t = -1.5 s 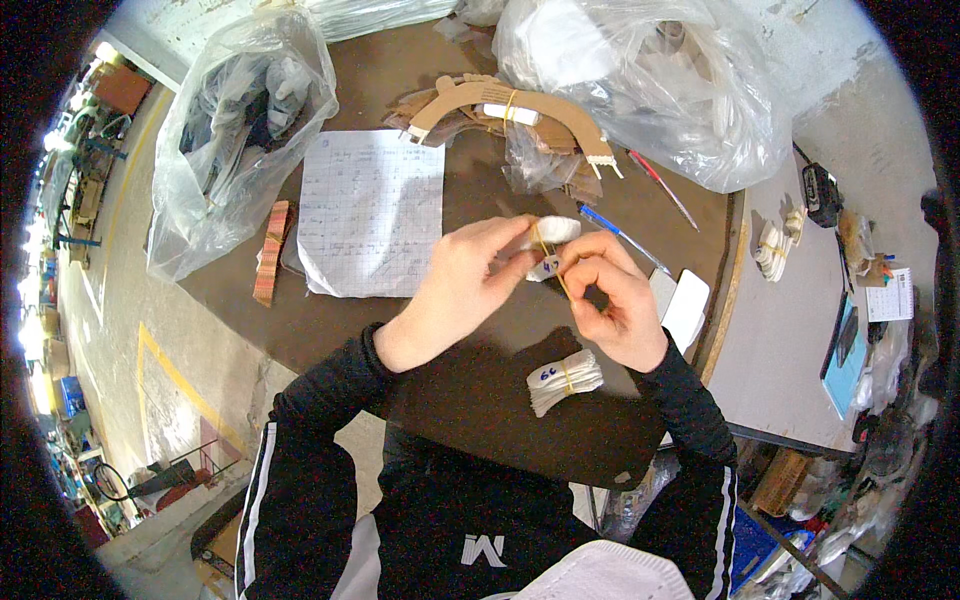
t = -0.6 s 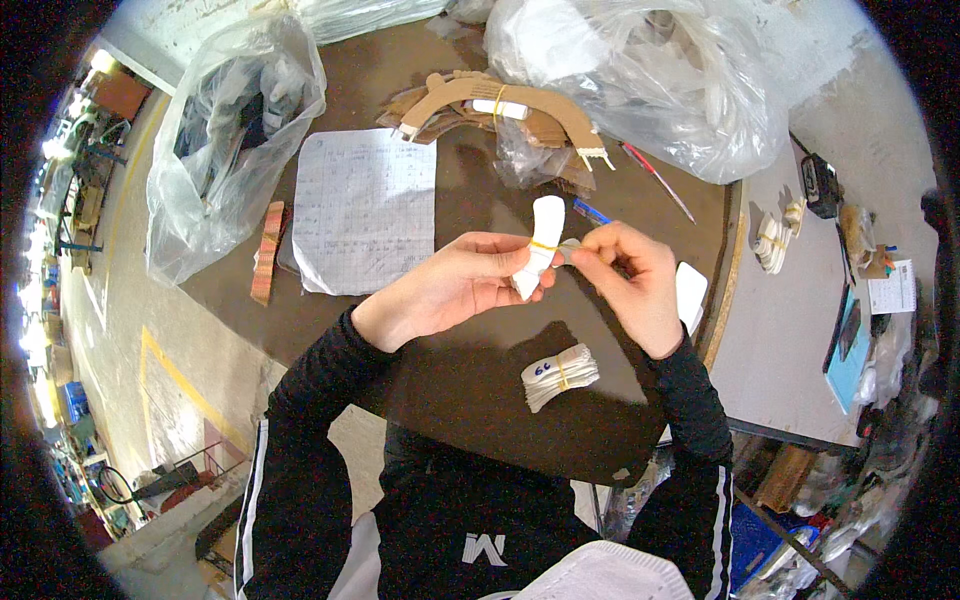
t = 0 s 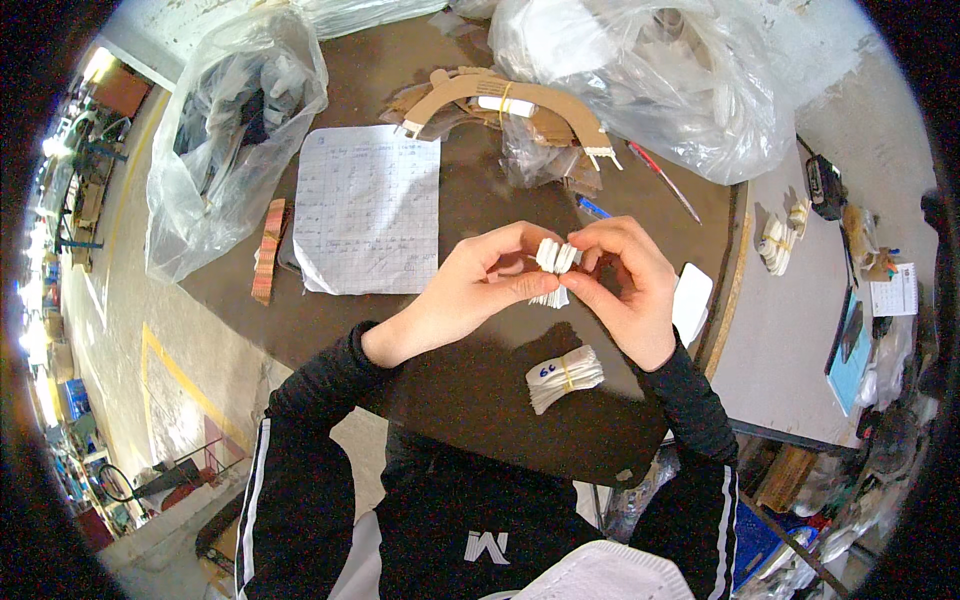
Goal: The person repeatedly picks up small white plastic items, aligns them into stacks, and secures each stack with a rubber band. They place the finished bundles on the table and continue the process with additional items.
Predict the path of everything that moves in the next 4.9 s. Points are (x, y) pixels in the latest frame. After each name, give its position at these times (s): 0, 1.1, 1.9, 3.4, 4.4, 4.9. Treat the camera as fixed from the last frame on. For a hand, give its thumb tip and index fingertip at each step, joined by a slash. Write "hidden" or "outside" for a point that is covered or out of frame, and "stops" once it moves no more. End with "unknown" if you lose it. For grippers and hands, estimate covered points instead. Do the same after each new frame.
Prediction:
banded stack of white pieces: (554, 273) (551, 303) (560, 303) stops
left hand: (555, 289)/(563, 254) (546, 298)/(555, 267) (550, 312)/(560, 280) (546, 300)/(540, 280) (553, 296)/(549, 262) (549, 291)/(540, 267)
right hand: (567, 279)/(575, 238) (565, 294)/(555, 262) (578, 293)/(581, 283) (574, 302)/(575, 282) (578, 281)/(570, 268) (577, 272)/(567, 270)

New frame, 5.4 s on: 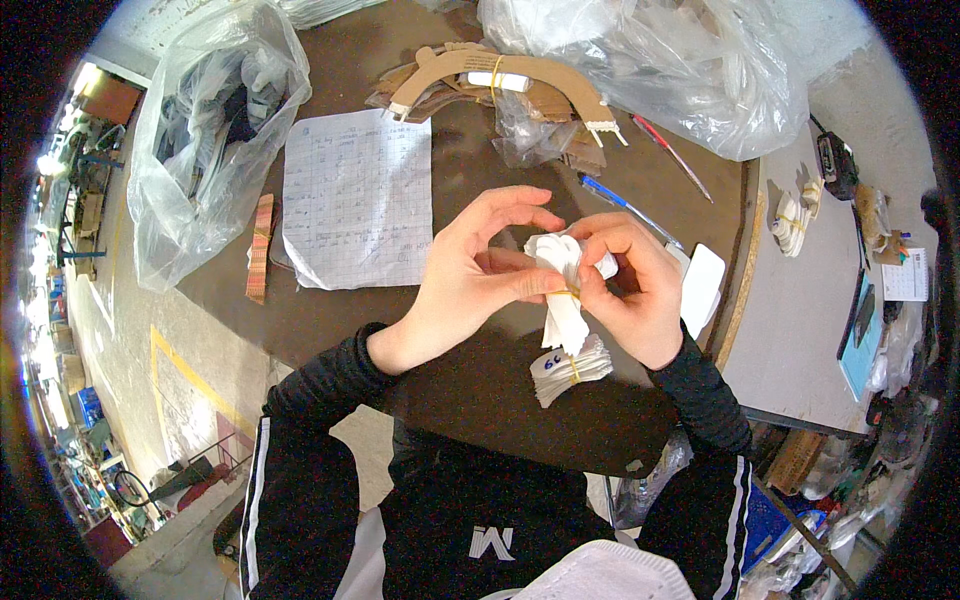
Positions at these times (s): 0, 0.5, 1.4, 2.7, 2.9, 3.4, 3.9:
banded stack of white pieces: (562, 291) (563, 292) (562, 304) (560, 302) (560, 302) (562, 241) (536, 216)
left hand: (556, 268)/(549, 217) (545, 271)/(534, 253) (541, 272)/(548, 261) (545, 270)/(540, 266) (545, 269)/(541, 264) (557, 272)/(568, 242) (540, 244)/(540, 219)

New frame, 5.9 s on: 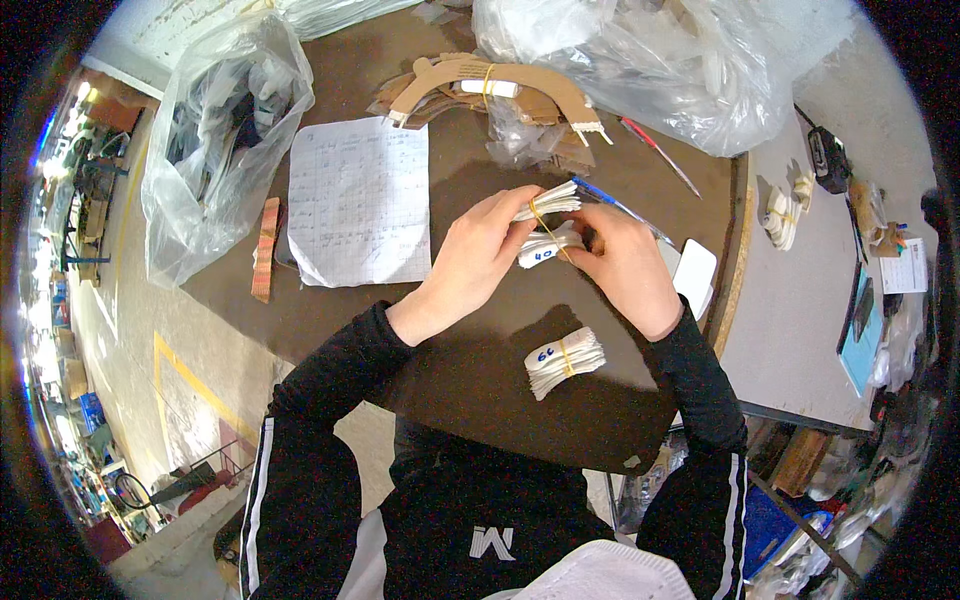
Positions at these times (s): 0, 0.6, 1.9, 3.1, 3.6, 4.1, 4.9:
banded stack of white pieces: (546, 204) (553, 205) (565, 229) (550, 211) (546, 209) (539, 204) (547, 215)
white stack marked 40: (547, 247) (543, 245) (569, 240) (547, 251) (552, 241) (556, 228) (555, 256)
left hand: (530, 224)/(532, 191) (530, 228)/(541, 195) (547, 253)/(559, 215) (532, 214)/(557, 211) (547, 251)/(560, 216) (551, 242)/(552, 215) (535, 225)/(562, 232)
right hand: (573, 247)/(576, 216) (567, 247)/(578, 217) (564, 250)/(579, 222) (566, 251)/(556, 233) (557, 247)/(556, 225) (550, 239)/(560, 217) (564, 247)/(561, 229)

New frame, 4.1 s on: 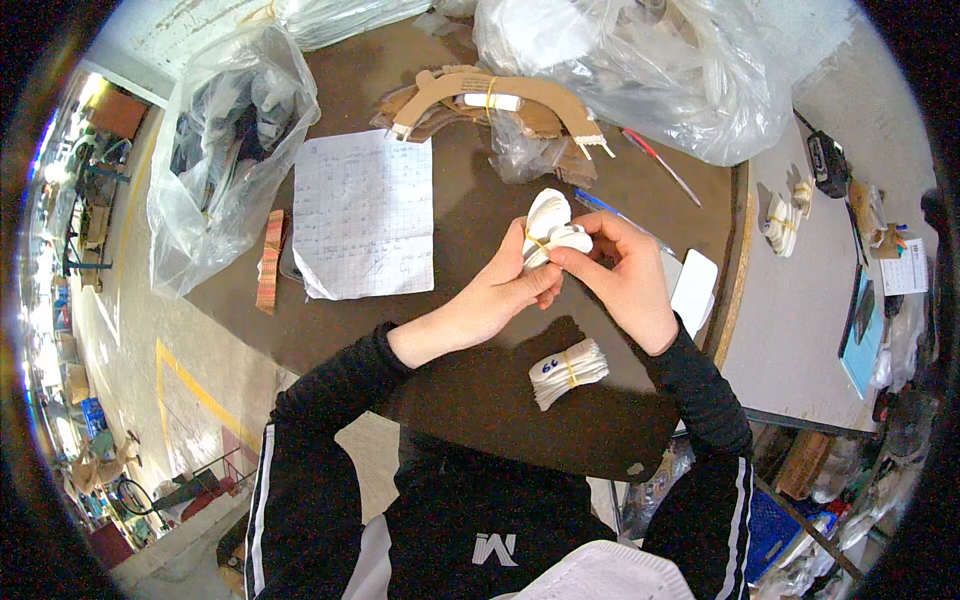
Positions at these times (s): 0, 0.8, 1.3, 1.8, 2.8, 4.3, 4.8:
banded stack of white pieces: (543, 222) (549, 233) (546, 239) (544, 249) (551, 251) (498, 201) (538, 291)
white stack marked 40: (561, 246) (559, 275) (561, 264) (561, 262) (565, 255) (515, 203) (510, 200)
left hand: (555, 260)/(556, 233) (539, 244)/(566, 249) (533, 241)/(570, 242) (540, 251)/(572, 255) (565, 288)/(565, 255) (512, 227)/(522, 177) (548, 312)/(552, 243)
right hand: (554, 257)/(564, 235) (568, 266)/(565, 247) (580, 255)/(571, 235) (569, 259)/(564, 225) (556, 260)/(560, 210) (678, 204)/(668, 162) (535, 334)/(521, 280)

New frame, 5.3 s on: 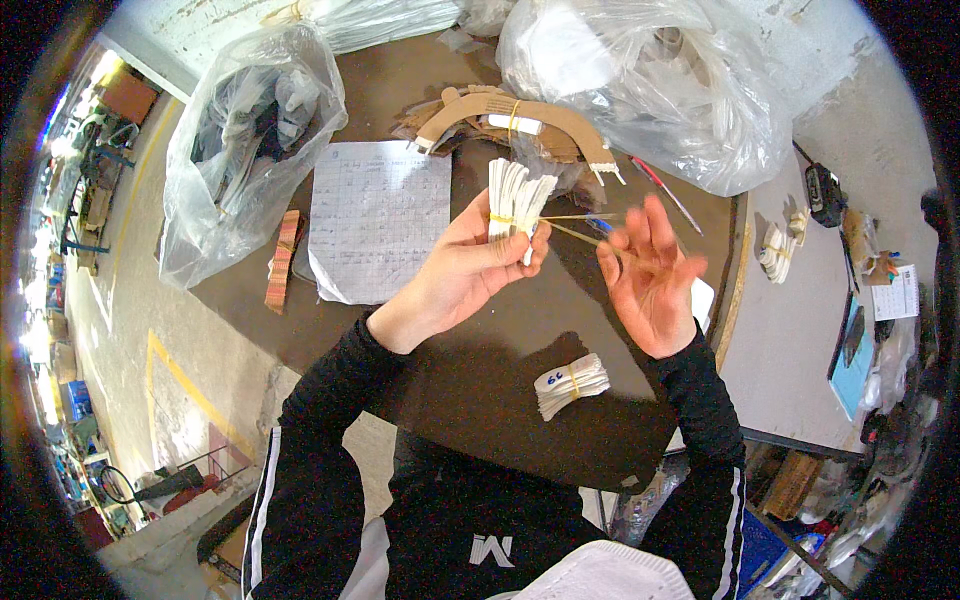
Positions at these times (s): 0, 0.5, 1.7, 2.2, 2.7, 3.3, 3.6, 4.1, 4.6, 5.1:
banded stack of white pieces: (511, 211) (567, 293) (656, 226) (656, 226) (656, 226) (656, 226) (654, 218) (804, 210) (773, 214) (773, 214)
white stack marked 40: (528, 214) (576, 296) (659, 227) (659, 227) (659, 227) (659, 227) (656, 218) (806, 210) (775, 214) (775, 214)
white bundle marked 66: (571, 384) (571, 384) (550, 273) (551, 275) (549, 263) (548, 260) (549, 259) (554, 259) (553, 253) (559, 261)
left hand: (525, 236)/(532, 200) (562, 317)/(552, 255) (559, 281)/(566, 255) (561, 280)/(562, 252) (561, 304)/(556, 225) (563, 291)/(562, 222) (565, 286)/(557, 216) (569, 290)/(559, 213) (570, 297)/(562, 207) (574, 299)/(559, 212)
right hand: (689, 267)/(612, 231) (562, 316)/(556, 264) (597, 279)/(600, 252) (578, 292)/(580, 277) (575, 285)/(576, 273) (621, 241)/(635, 226) (647, 242)/(650, 215) (783, 228)/(791, 204) (613, 265)/(608, 244) (579, 278)/(589, 265)

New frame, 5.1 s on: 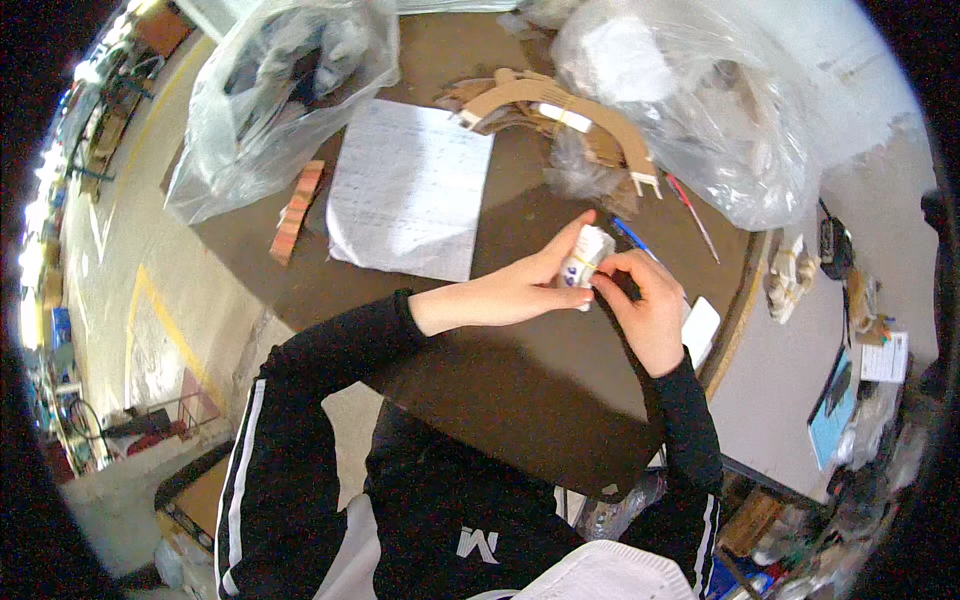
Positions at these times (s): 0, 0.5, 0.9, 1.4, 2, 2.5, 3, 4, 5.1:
white bundle marked 66: (585, 261) (578, 269) (575, 265) (580, 267) (576, 269) (584, 269) (577, 273) (571, 247) (575, 262)
left hand: (591, 301)/(589, 213) (573, 306)/(590, 229) (574, 296)/(593, 225) (576, 305)/(595, 223) (569, 300)/(587, 225) (578, 301)/(599, 243) (569, 297)/(593, 249) (562, 258)/(588, 224) (584, 287)/(593, 237)
right hand: (598, 282)/(611, 271) (600, 285)/(608, 280) (597, 283)/(605, 275) (598, 290)/(606, 282) (595, 298)/(604, 288) (612, 277)/(629, 265) (615, 270)/(632, 260) (599, 283)/(608, 272) (599, 294)/(608, 283)

